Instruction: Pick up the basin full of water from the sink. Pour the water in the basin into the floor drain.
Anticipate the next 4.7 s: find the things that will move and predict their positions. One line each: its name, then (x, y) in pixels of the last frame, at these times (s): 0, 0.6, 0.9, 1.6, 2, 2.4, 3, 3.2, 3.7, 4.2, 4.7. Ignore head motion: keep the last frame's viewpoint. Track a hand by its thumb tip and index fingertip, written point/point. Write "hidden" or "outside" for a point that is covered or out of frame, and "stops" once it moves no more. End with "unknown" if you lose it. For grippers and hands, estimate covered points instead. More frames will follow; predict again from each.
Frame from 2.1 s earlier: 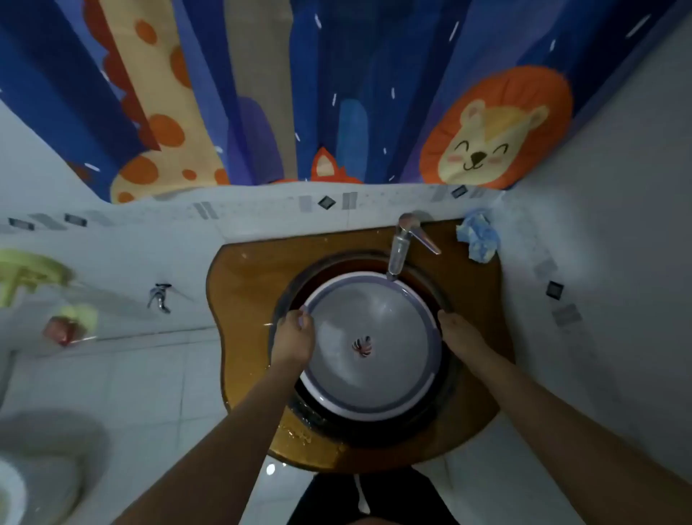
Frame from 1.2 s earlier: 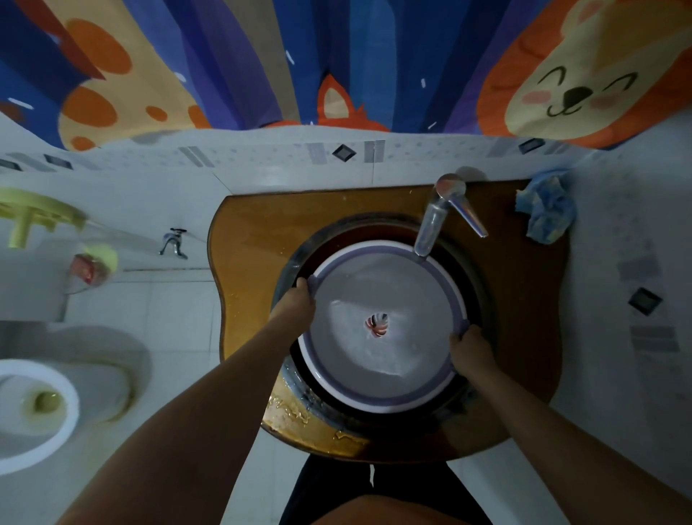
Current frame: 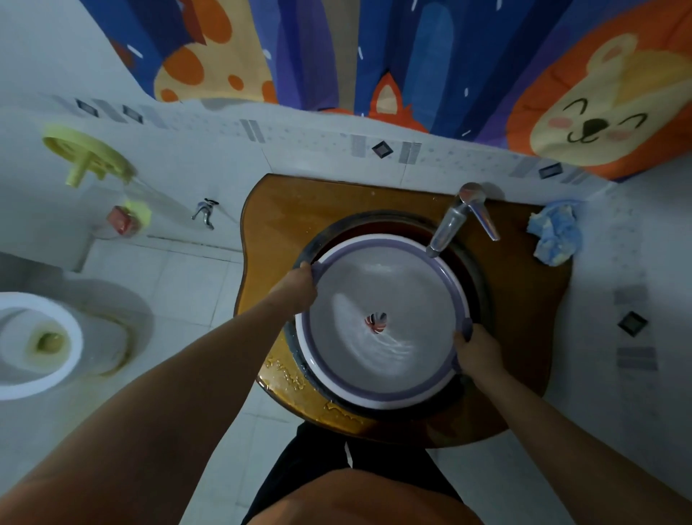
white plastic basin with purple rim: (382, 322) (363, 322) (347, 312) (203, 327) (116, 359) (104, 368) (156, 368) (180, 364) (224, 350) (237, 336) (243, 334)
left hand: (313, 282)/(307, 271) (288, 291)/(282, 279) (263, 294)/(258, 285) (89, 340)/(83, 335) (2, 403)/(6, 398) (14, 430)/(9, 430) (95, 402)/(89, 402) (128, 393)/(123, 392) (190, 373)/(186, 371) (206, 351)/(203, 351) (211, 347)/(209, 348)
right hand: (457, 329)/(459, 333) (441, 320)/(442, 322) (427, 298)/(428, 298) (279, 282)/(288, 286) (184, 297)/(198, 298) (152, 300)/(167, 304) (198, 326)/(210, 324) (217, 330)/(230, 326) (250, 325)/(259, 320) (260, 310)/(266, 309) (265, 307)/(271, 307)

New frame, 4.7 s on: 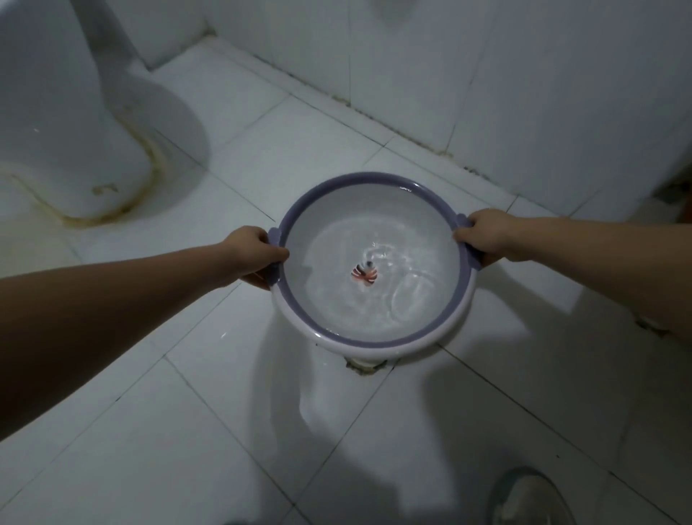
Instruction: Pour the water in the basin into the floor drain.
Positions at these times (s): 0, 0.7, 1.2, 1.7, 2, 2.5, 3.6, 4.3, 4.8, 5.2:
white plastic basin with purple rim: (372, 266) (359, 265) (366, 255) (366, 250) (364, 248) (364, 246) (364, 246) (364, 246) (363, 241) (362, 239)
left hand: (285, 256)/(277, 254) (275, 259)/(267, 256) (284, 250)/(276, 247) (284, 245)/(275, 242) (283, 243)/(274, 240) (283, 241)/(274, 237) (280, 243)/(273, 238) (278, 241)/(273, 238) (277, 238)/(270, 235) (276, 238)/(267, 235)
right hand: (454, 231)/(460, 243) (435, 231)/(443, 242) (442, 225)/(450, 234) (441, 221)/(449, 230) (440, 219)/(449, 228) (442, 220)/(449, 230) (443, 219)/(450, 231) (443, 217)/(450, 229) (443, 212)/(451, 223) (441, 208)/(449, 220)

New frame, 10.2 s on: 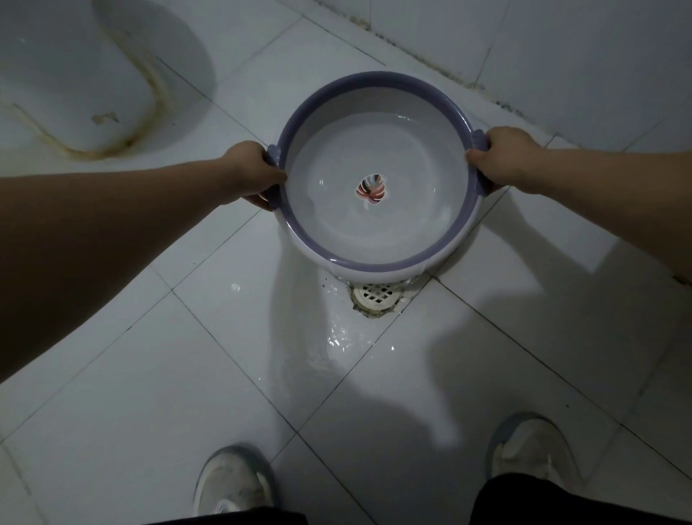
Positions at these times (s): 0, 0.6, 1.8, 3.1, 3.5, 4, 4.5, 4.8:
right hand: (471, 151)/(477, 161) (470, 151)/(477, 161) (473, 149)/(483, 160) (473, 146)/(484, 150) stops

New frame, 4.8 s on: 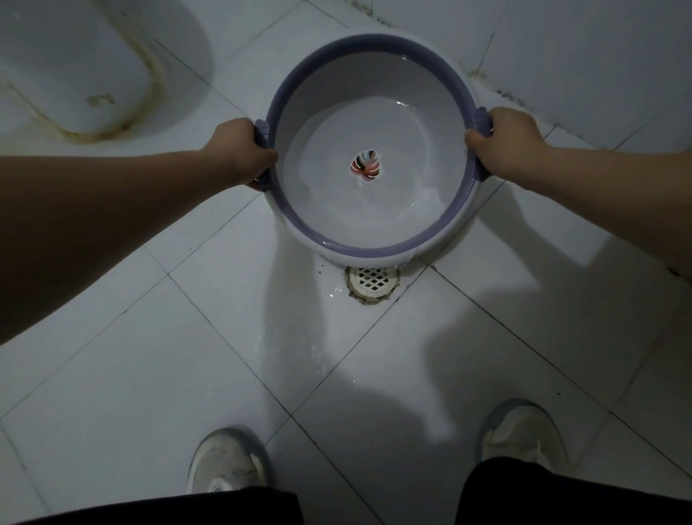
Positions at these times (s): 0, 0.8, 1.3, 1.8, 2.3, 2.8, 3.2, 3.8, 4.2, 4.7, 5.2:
white plastic basin with purple rim: (371, 149) (369, 147) (369, 145) (370, 147) (370, 142) (370, 140) (369, 139) stops
left hand: (270, 157)/(266, 154) (269, 156)/(263, 152) (268, 156)/(262, 150) (269, 162)/(262, 153) (268, 154)/(263, 146) (265, 153)/(261, 144) (262, 150)/(259, 143) (259, 147)/(257, 141) (258, 149)/(256, 141) (257, 151)/(254, 140) (257, 155)/(251, 145)

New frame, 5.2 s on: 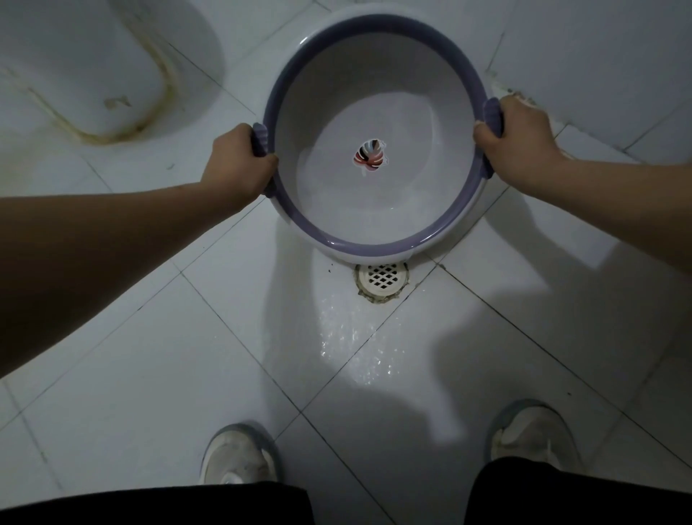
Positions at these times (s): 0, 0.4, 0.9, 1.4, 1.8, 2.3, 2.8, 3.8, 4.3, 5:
white plastic basin with purple rim: (375, 136) (375, 135) (375, 139) (377, 145) (378, 144) (378, 146) (380, 146) (385, 141) (390, 141) (386, 149)
left hand: (269, 155)/(263, 146) (269, 155)/(263, 146) (269, 159)/(264, 150) (274, 164)/(267, 154) (274, 166)/(269, 158) (275, 172)/(269, 163) (279, 170)/(272, 161) (280, 168)/(268, 154) (282, 171)/(269, 157) (280, 188)/(266, 172)
right hand: (484, 125)/(491, 131) (484, 124)/(491, 129) (484, 126)/(489, 131) (482, 133)/(488, 132) (485, 136)/(492, 136) (485, 142)/(491, 142) (489, 141)/(496, 137) (500, 146)/(501, 145) (507, 153)/(508, 150) (501, 164)/(508, 165)

